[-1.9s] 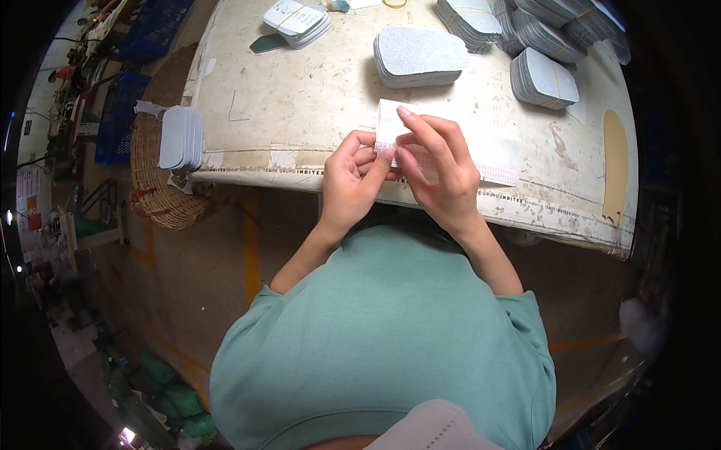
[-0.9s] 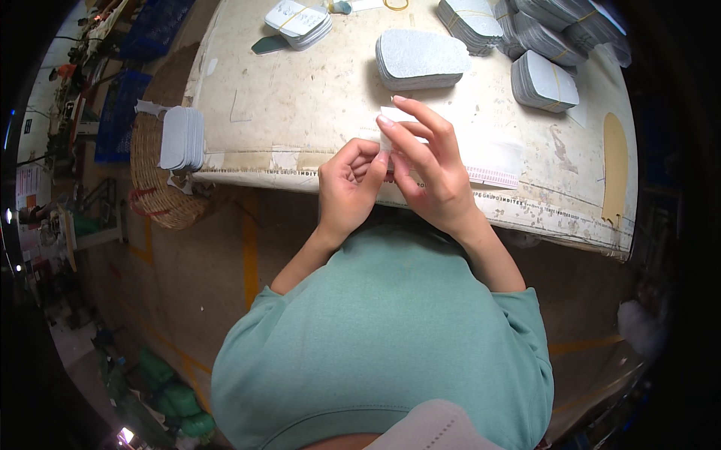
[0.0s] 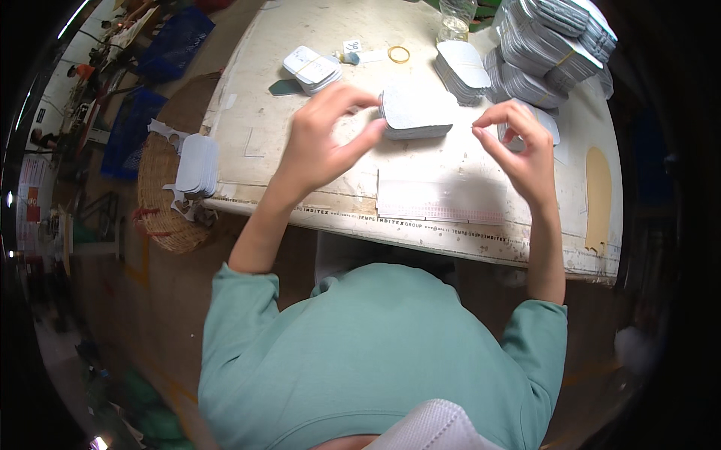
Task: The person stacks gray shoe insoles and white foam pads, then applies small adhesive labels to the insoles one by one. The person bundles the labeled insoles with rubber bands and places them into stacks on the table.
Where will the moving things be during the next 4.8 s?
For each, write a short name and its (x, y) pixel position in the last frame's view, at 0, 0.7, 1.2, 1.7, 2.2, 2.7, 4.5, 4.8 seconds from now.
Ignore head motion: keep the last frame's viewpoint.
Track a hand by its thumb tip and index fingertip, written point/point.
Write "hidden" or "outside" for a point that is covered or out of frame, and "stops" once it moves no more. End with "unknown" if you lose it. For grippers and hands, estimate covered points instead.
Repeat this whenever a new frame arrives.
small stack of gray insole pads: (417, 109) (421, 100) (422, 98) (421, 97) (420, 96) (421, 97) (415, 89) (414, 105)
left hand: (373, 127)/(373, 108) (425, 105)/(436, 73) (418, 115)/(428, 91) (422, 118)/(430, 92) (426, 115)/(435, 90) (422, 128)/(430, 100) (415, 122)/(428, 91) (419, 108)/(424, 60)
right hand: (481, 131)/(481, 127) (466, 93)/(467, 90) (457, 96)/(452, 77) (459, 92)/(451, 54) (460, 101)/(459, 45) (454, 97)/(449, 41) (453, 93)/(445, 74) (441, 94)/(429, 80)

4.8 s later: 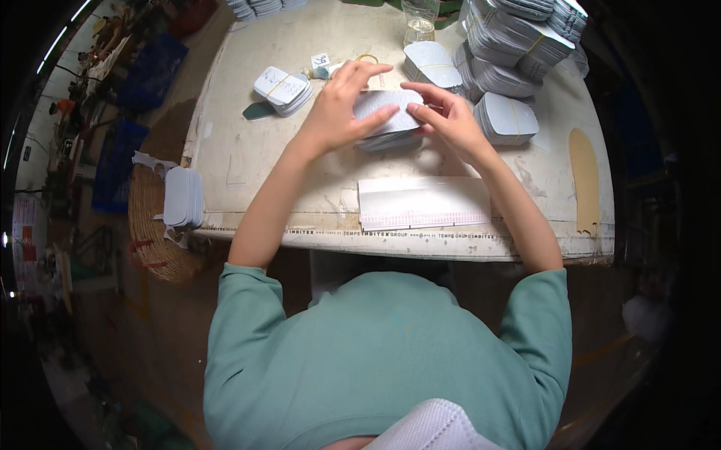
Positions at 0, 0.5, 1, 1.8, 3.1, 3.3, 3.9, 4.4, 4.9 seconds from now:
white label sheet with pink print: (425, 202) (425, 202) (424, 213) (439, 171) (463, 190) (426, 179) (444, 161) (444, 160) (452, 156)
small stack of gray insole pads: (386, 114) (310, 138) (301, 146) stops
left hand: (391, 116)/(391, 67) (307, 123)/(300, 115) (340, 174)/(340, 159) (378, 186)/(383, 182) (367, 167)/(369, 168) (355, 160)/(359, 162) (389, 165)/(399, 162) (394, 166)/(402, 166) (387, 164)/(395, 157)
right hand: (412, 99)/(399, 86) (437, 148)/(421, 128) (414, 190)/(401, 174) (401, 168)/(399, 156) (395, 158)/(399, 152) (419, 130)/(419, 126) (411, 161)/(401, 145) (408, 166)/(401, 150) (402, 172)/(399, 154)

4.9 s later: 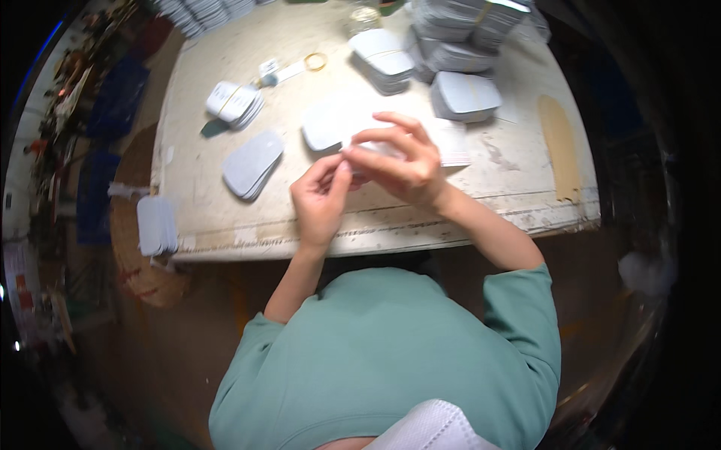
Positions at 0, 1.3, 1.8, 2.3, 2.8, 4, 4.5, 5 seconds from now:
white label sheet with pink print: (408, 144) (305, 107) (290, 156) (283, 167) (277, 172) (282, 177) (283, 182) (283, 187)
left hand: (344, 163)/(352, 153) (262, 189)/(292, 137) (318, 163)/(344, 156) (345, 168)/(348, 153) (351, 169)/(353, 156) (345, 172)/(355, 160) (350, 176)/(364, 167) (350, 179)/(362, 169)
right hand: (360, 168)/(352, 151) (378, 114)/(376, 66) (380, 141)/(370, 95) (369, 163)/(349, 126) (367, 161)/(344, 134) (364, 169)/(344, 141) stops

